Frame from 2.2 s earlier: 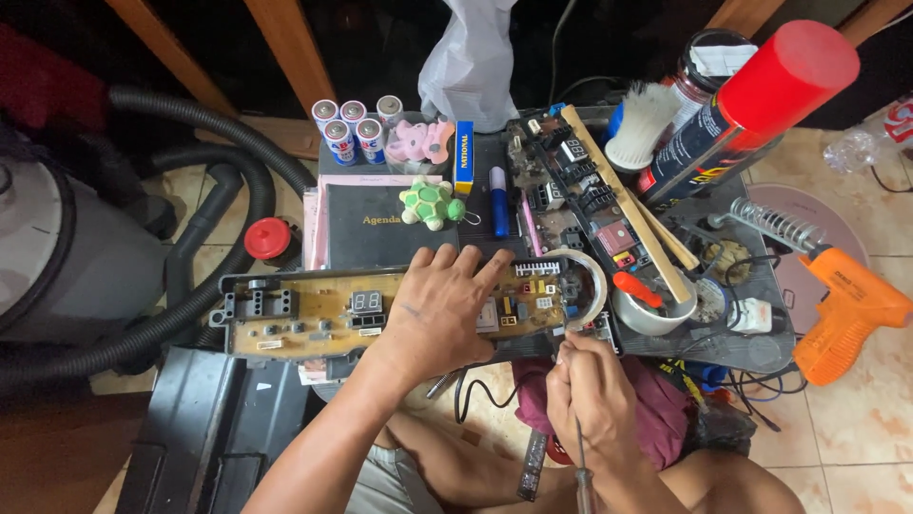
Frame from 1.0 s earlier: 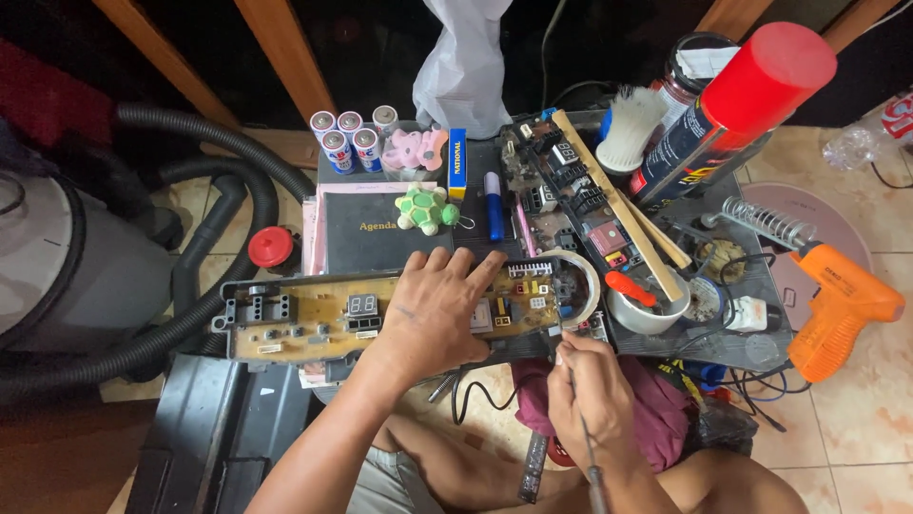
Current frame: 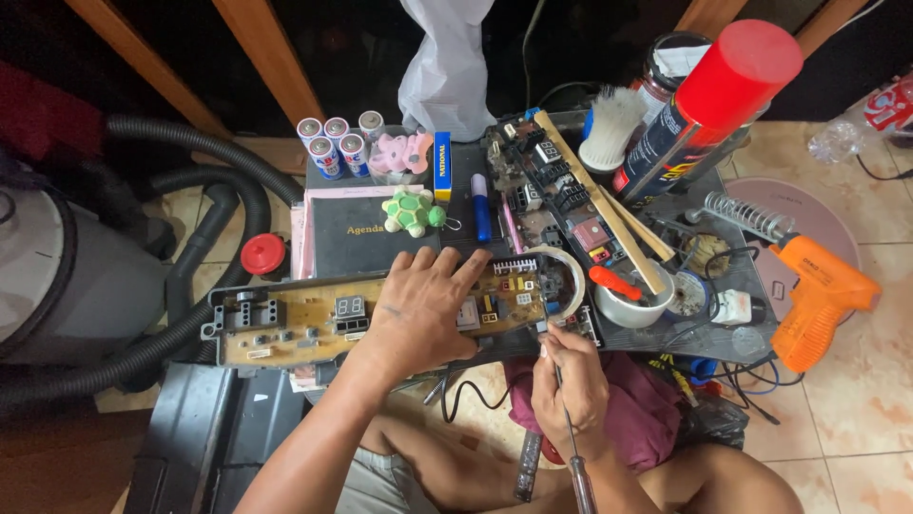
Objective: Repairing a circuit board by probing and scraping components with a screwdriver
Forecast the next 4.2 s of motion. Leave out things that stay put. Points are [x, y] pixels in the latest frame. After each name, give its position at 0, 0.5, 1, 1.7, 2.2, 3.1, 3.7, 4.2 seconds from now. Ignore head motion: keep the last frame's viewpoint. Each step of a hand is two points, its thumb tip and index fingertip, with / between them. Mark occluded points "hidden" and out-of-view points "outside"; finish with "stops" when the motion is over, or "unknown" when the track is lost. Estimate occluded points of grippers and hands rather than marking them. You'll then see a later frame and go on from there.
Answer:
long screwdriver with translucent handle: [568, 421] [569, 419] [569, 398] [612, 407] [626, 402] [669, 336] [607, 374] [570, 416]
right hand: [545, 347]/[550, 348] [544, 344]/[548, 344] [546, 330]/[548, 325] [564, 349]/[573, 347] [565, 341]/[568, 332] [585, 336]/[581, 333] [564, 343]/[564, 338] [553, 358]/[549, 346]

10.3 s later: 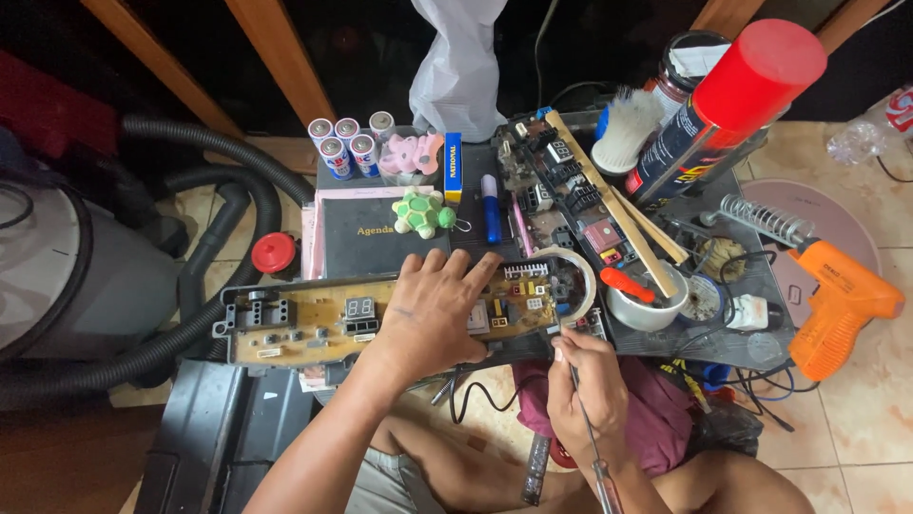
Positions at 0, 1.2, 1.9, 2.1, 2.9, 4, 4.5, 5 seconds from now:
long screwdriver with translucent handle: [588, 420] [573, 420] [596, 414] [617, 415] [657, 331] [597, 419] [631, 413] [659, 327]
right hand: [557, 355]/[560, 344] [552, 342]/[555, 343] [561, 356]/[566, 349] [570, 359]/[575, 349] [586, 334]/[587, 334] [566, 361]/[567, 350] [571, 354]/[576, 345] [587, 332]/[585, 332]

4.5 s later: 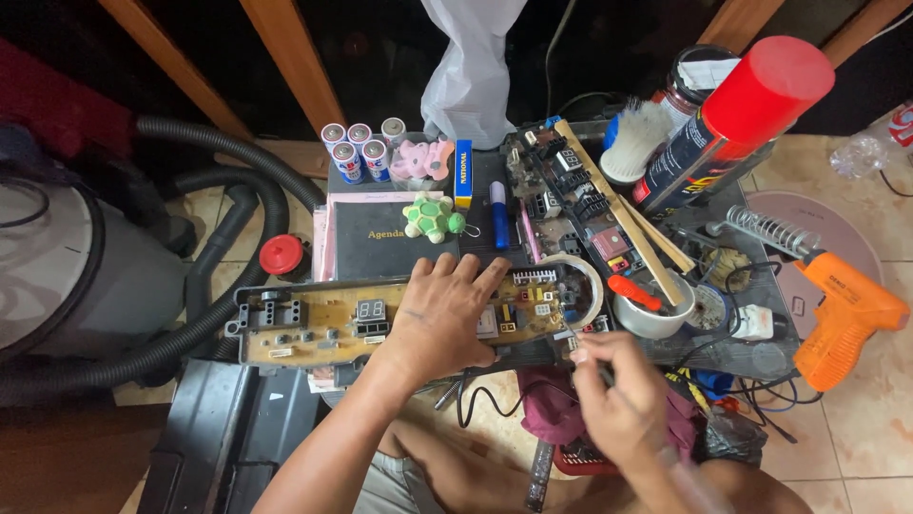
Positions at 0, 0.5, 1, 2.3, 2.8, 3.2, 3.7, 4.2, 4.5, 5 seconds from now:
long screwdriver with translucent handle: [639, 418] [668, 333] [615, 423] [590, 432] [585, 434] [583, 435] [607, 432] [644, 417] [652, 405] [674, 370]
left hand: [484, 356]/[500, 254] [483, 355]/[500, 254] [480, 354]/[498, 257] [481, 352]/[503, 260] [482, 353]/[505, 258] [485, 351]/[504, 258] [482, 353]/[503, 259] [483, 358]/[501, 258] [482, 356]/[502, 257] [482, 335]/[506, 244]
right hand: [580, 359]/[585, 349] [596, 337]/[594, 337] [575, 363]/[576, 348] [566, 362]/[569, 358] [566, 356]/[570, 362] [566, 355]/[569, 361] [570, 358]/[577, 354] [580, 349]/[588, 343] [587, 354]/[590, 343] [599, 314]/[597, 312]

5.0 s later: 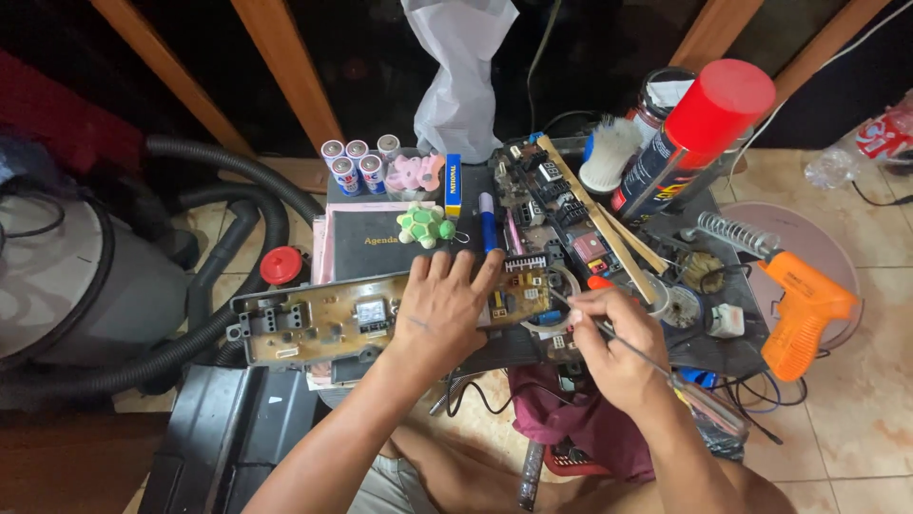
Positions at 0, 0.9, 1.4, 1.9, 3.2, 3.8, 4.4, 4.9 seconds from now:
long screwdriver with translucent handle: [648, 361] [651, 360] [643, 356] [629, 362] [634, 367] [634, 364] [630, 361] [626, 364]

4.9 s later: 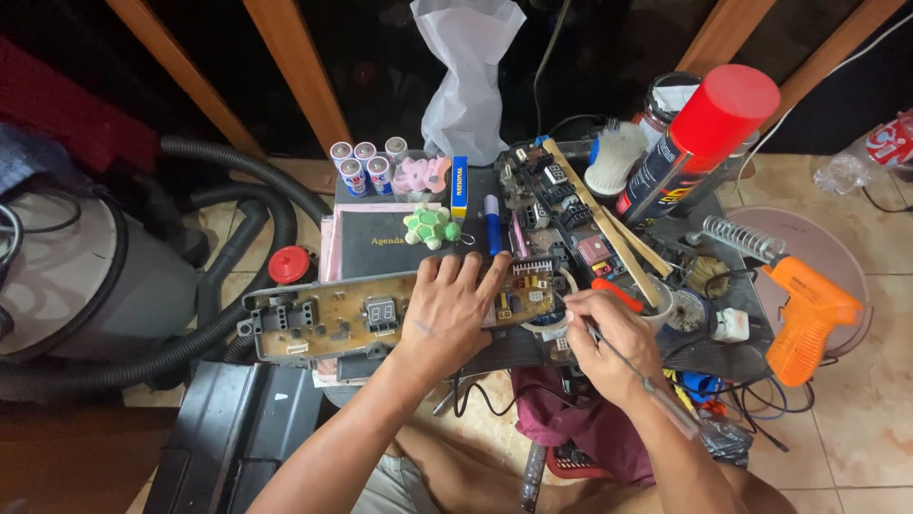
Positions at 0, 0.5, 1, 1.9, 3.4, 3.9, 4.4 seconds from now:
left hand: [479, 338]/[501, 252] [478, 337]/[501, 252] [478, 335]/[500, 252] [478, 335]/[501, 251] [475, 323]/[504, 257] [482, 301]/[503, 250] [478, 302]/[504, 249]
right hand: [570, 310]/[567, 309] [571, 311]/[566, 308] [570, 304]/[568, 303] [571, 315]/[568, 315] [572, 323]/[569, 324] [572, 336]/[572, 329] [569, 335]/[570, 325]

